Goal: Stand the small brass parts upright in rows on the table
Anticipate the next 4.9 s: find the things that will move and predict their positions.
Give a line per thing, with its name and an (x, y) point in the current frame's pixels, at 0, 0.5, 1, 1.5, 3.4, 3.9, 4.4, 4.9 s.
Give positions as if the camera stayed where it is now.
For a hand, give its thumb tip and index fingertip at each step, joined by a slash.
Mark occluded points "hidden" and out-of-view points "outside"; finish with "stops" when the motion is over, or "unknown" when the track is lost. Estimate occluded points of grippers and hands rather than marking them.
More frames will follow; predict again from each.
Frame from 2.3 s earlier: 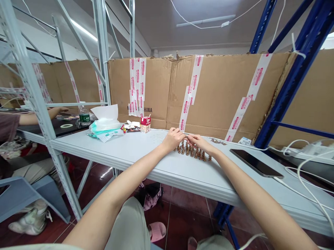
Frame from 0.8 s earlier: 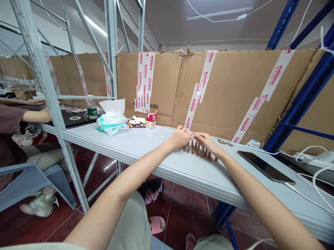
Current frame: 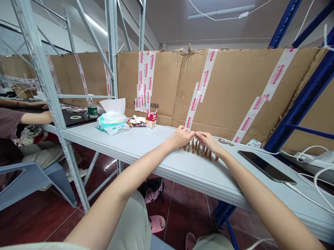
small brass part: (195, 134) (195, 134) (196, 134) (197, 139) (207, 140) (217, 152) (222, 160) (225, 162)
left hand: (195, 137)/(191, 135) (195, 137)/(192, 136) (195, 137)/(190, 136) (191, 136)/(188, 135) (152, 130)/(151, 129) (151, 126)/(153, 126) (186, 129)/(185, 129) (222, 164)/(219, 163)
right hand: (197, 132)/(197, 140) (197, 132)/(198, 140) (197, 132)/(202, 140) (197, 139)/(198, 139) (206, 141)/(206, 142) (217, 155)/(221, 156) (222, 159)/(225, 160) (228, 160)/(229, 162)

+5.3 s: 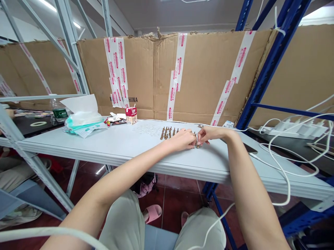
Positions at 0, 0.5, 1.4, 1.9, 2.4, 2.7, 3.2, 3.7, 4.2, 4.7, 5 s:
left hand: (194, 147)/(192, 146) (195, 147)/(195, 144) (191, 146)/(195, 146) (194, 147)/(192, 151) (191, 143)/(193, 144) (191, 142)/(191, 143) (190, 143)/(189, 144) (191, 143)/(190, 143) (180, 124)/(179, 126) (172, 122)/(171, 124) (172, 123)/(171, 126)
right hand: (199, 145)/(201, 145) (200, 146)/(201, 145) (200, 142)/(198, 140) (199, 140)/(197, 138) (200, 135)/(198, 135) (202, 138)/(199, 136) (201, 146)/(199, 146) (199, 144)/(198, 144) (208, 129)/(205, 124) (205, 128)/(199, 125) (204, 130)/(200, 131)

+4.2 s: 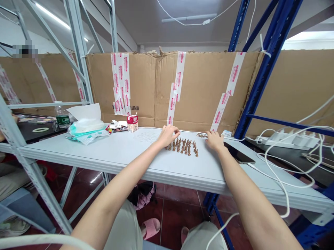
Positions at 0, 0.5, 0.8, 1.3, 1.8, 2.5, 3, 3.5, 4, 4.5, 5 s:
small brass part: hidden hidden (200, 135) (174, 129) (172, 129) (174, 127) stops
left hand: (181, 133)/(179, 135) (172, 130)/(172, 133) (172, 131)/(172, 134) (176, 131)/(175, 127) (174, 130)/(172, 130) (175, 129)/(173, 129) stops
right hand: (207, 138)/(204, 132) (204, 137)/(198, 134) (203, 139)/(199, 139) (175, 130)/(176, 129) (173, 127)/(176, 132) (174, 125)/(175, 132) (176, 123)/(178, 130) stops

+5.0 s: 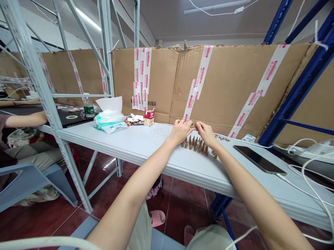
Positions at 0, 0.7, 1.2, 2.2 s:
small brass part: (195, 126) (194, 127) (194, 127) (215, 134)
left hand: (195, 128)/(192, 126) (192, 128)/(190, 130) (193, 128)/(191, 129) (187, 128)/(186, 127)
right hand: (196, 123)/(197, 130) (195, 124)/(198, 131) (196, 124)/(198, 132) (215, 134)/(217, 135)

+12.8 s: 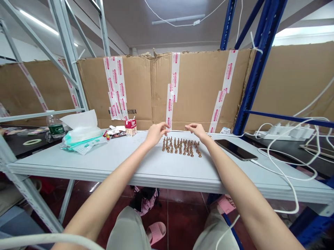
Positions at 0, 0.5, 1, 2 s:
small brass part: (186, 127) (177, 130) stops
left hand: (170, 130)/(170, 129) (178, 132)/(176, 131) stops
right hand: (185, 126)/(186, 129) (177, 127)/(179, 131) (177, 125)/(177, 134) (177, 127)/(177, 135)

